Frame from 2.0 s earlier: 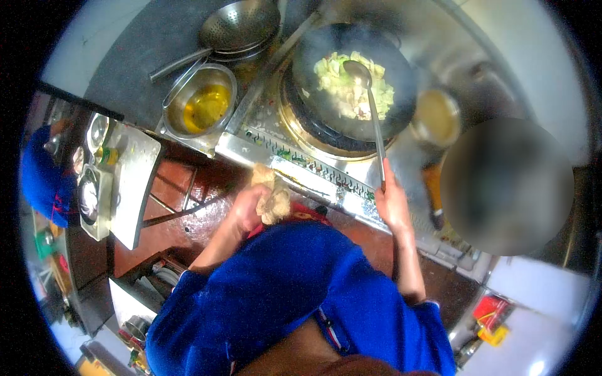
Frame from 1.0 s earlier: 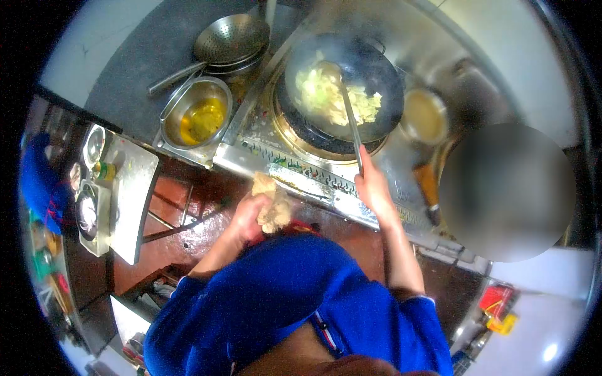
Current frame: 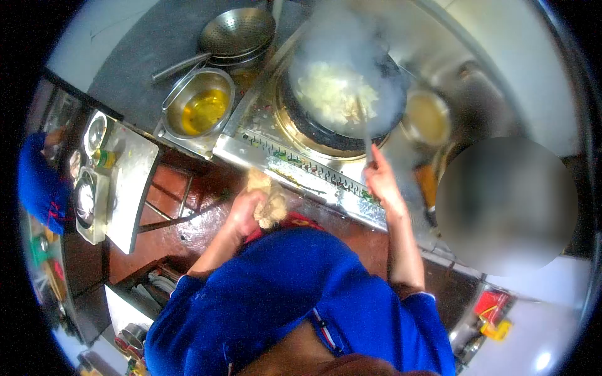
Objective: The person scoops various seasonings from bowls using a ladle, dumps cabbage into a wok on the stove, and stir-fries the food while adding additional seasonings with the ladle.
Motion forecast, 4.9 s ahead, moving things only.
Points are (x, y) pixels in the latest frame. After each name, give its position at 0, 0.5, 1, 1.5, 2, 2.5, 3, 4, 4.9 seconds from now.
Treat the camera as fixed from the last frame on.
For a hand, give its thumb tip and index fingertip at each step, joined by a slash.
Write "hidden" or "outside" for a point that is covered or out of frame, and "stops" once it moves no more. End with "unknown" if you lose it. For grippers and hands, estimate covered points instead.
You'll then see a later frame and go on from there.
long-handled metal ladle: (362, 115) (345, 116) (398, 129) (356, 99) (359, 110) (366, 116) (361, 108) (383, 104) (367, 118)
chopped cabbage stir-fry: (337, 93) (335, 95) (348, 89) (334, 86) (354, 94) (351, 91) (342, 88) (349, 92) (332, 94)
right hand: (368, 172)/(375, 147) (357, 185)/(362, 155) (437, 190)/(426, 166) (355, 151)/(364, 130) (366, 182)/(373, 153) (372, 181)/(378, 157) (372, 169)/(375, 144) (376, 152)/(385, 130) (396, 166)/(388, 142)

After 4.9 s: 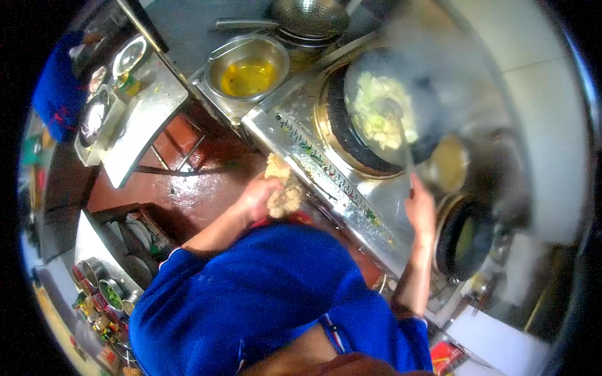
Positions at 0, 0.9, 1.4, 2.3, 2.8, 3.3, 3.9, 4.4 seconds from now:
long-handled metal ladle: (404, 146) (404, 129) (405, 143) (421, 126) (405, 139) (397, 133) (395, 138) (412, 141)
chopped cabbage stir-fry: (381, 111) (386, 114) (387, 112) (393, 109) (393, 112) (396, 111) (395, 114) (392, 118)
left hand: (282, 186)/(285, 174) (278, 191)/(285, 180) (280, 188)/(285, 184) (282, 178)/(286, 173) (275, 182)/(280, 178) (284, 184)/(288, 185) (279, 188)/(283, 184) (275, 190)/(277, 185)
right hand: (414, 199)/(415, 174) (403, 185)/(408, 158) (416, 201)/(420, 177) (407, 179)/(419, 160) (390, 206)/(404, 182) (393, 197)/(401, 170) (393, 202)/(399, 175) (423, 209)/(424, 182)

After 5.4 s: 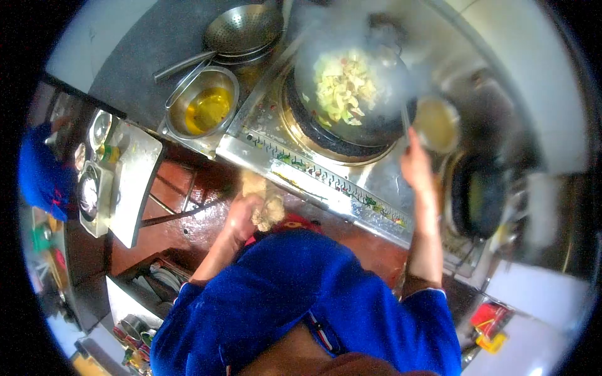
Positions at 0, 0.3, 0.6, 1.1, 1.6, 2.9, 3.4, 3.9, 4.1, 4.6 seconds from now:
long-handled metal ladle: (404, 108) (361, 108) (360, 125) (353, 126) (397, 123) (383, 143) (383, 124) (368, 117) (353, 139) (377, 133)
beige cloth rag: (264, 203) (266, 203) (271, 205) (274, 208) (280, 209) (263, 205) (270, 207) (266, 206) (265, 207) (275, 208)
chopped cabbage stir-fry: (345, 86) (343, 95) (344, 99) (363, 97) (360, 93) (346, 107) (350, 95) (340, 98) (343, 104) (360, 97)
left hand: (260, 197)/(264, 194) (254, 200)/(262, 202) (259, 200)/(269, 205) (270, 217)/(269, 205) (278, 207)/(285, 196) (261, 219)/(262, 209) (266, 205)/(269, 202) (259, 205)/(262, 205) (257, 202)/(264, 204) (269, 205)/(272, 204)
right hand: (405, 155)/(413, 127) (358, 173)/(368, 145) (365, 188)/(371, 161) (376, 193)/(371, 162) (393, 182)/(403, 154) (425, 206)/(414, 177) (411, 179)/(406, 152) (367, 178)/(377, 154) (362, 213)/(367, 184) (375, 196)/(384, 168)

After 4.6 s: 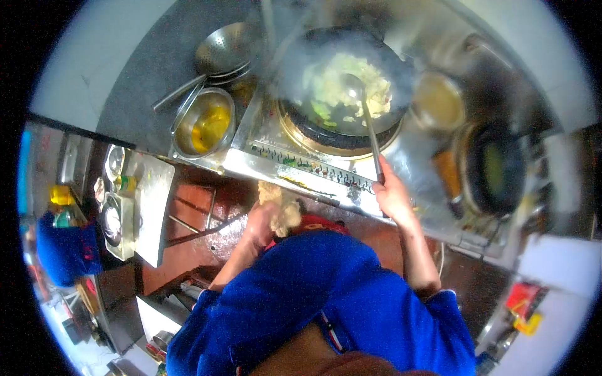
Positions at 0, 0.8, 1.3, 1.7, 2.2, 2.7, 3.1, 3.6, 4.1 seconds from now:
long-handled metal ladle: (368, 120) (393, 113) (432, 165) (440, 296) (417, 346) (427, 337) (472, 266) (483, 189) (448, 177)
beige cloth rag: (281, 210) (297, 213) (348, 223) (377, 238) (391, 255) (395, 294) (440, 300) (477, 231) (468, 201)
chopped cabbage stir-fry: (350, 89) (351, 90) (368, 75) stops
left hand: (275, 207)/(279, 207) (291, 209)/(293, 204) (344, 224)/(346, 222) (379, 238)/(383, 235) (388, 258)/(394, 257) (397, 292)/(399, 293) (443, 296)/(442, 301) (480, 233)/(483, 224) (471, 199)/(467, 189)
right hand: (377, 184)/(382, 154) (384, 190)/(395, 163) (406, 240)/(421, 219) (388, 309)/(402, 303) (379, 335)/(388, 335) (381, 344)/(394, 339) (416, 321)/(424, 316) (485, 279)/(485, 276) (539, 203)/(537, 203)

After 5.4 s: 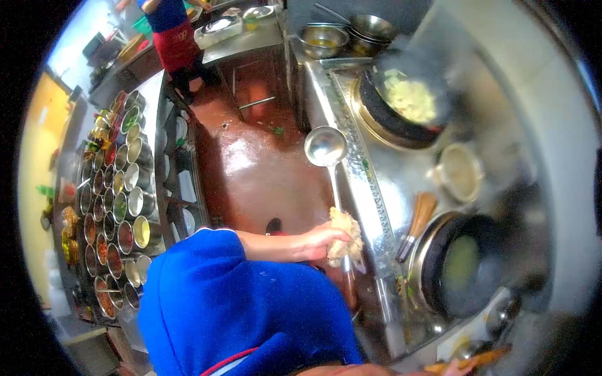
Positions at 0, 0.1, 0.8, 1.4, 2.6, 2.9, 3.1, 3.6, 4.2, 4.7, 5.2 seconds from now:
long-handled metal ladle: (334, 186) (318, 170) (187, 144) (177, 168) (204, 248) (237, 267) (225, 267) (190, 235) (196, 200) (184, 183) (164, 159)
beige cloth rag: (344, 236) (328, 221) (206, 154) (184, 173) (214, 244) (251, 261) (235, 264) (199, 230) (203, 193) (188, 181) (165, 165)
mesh strainer with wooden handle: (503, 351) (499, 291) (368, 158) hidden hidden hidden hidden hidden hidden hidden hidden
left hand: (348, 238)/(356, 227) (333, 222)/(341, 214) (205, 149)/(210, 146) (179, 169)/(186, 167) (210, 246)/(214, 241) (247, 264)/(249, 259) (233, 265)/(235, 261) (195, 234)/(196, 231) (198, 197)/(203, 197) (185, 181)/(191, 182) (166, 162)/(168, 163)
right hand: (460, 352)/(481, 353) (423, 328)/(455, 321) (339, 190)/(351, 180) (223, 127)/(221, 126) (196, 205)/(196, 206) (193, 208)/(193, 209) (195, 188)/(196, 189) (173, 129)/(173, 126) (168, 134)/(169, 134) (164, 135)/(164, 135) (179, 110)/(179, 110)

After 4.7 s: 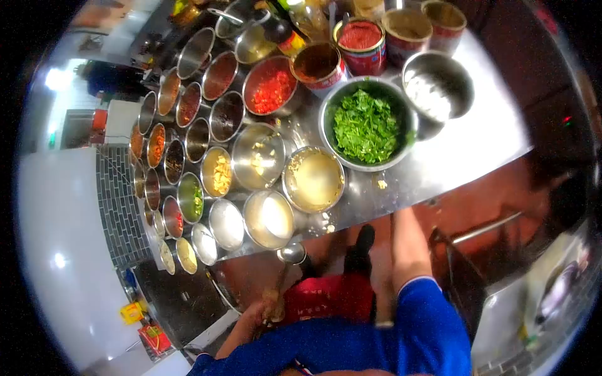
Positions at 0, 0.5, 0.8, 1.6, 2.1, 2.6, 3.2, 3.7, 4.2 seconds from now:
long-handled metal ladle: (283, 274) (288, 281) (304, 278) (417, 331) outside outside outside (173, 353) (139, 309)
beige cloth rag: (273, 305) (269, 302) (276, 292) (368, 340) outside outside outside outside outside
round white plate: hidden (407, 222) (432, 320) (497, 326) (497, 326) (497, 326) (497, 326) hidden hidden
left hand: (271, 303)/(276, 304) (272, 308)/(277, 300) (281, 295)/(286, 291) (363, 350)/(382, 333) outside outside outside outside outside
right hand: (394, 162)/(397, 157) (424, 239)/(429, 231) (435, 347)/(445, 341) (453, 344)/(451, 341) outside outside outside (195, 360)/(192, 355) (168, 329)/(166, 320)

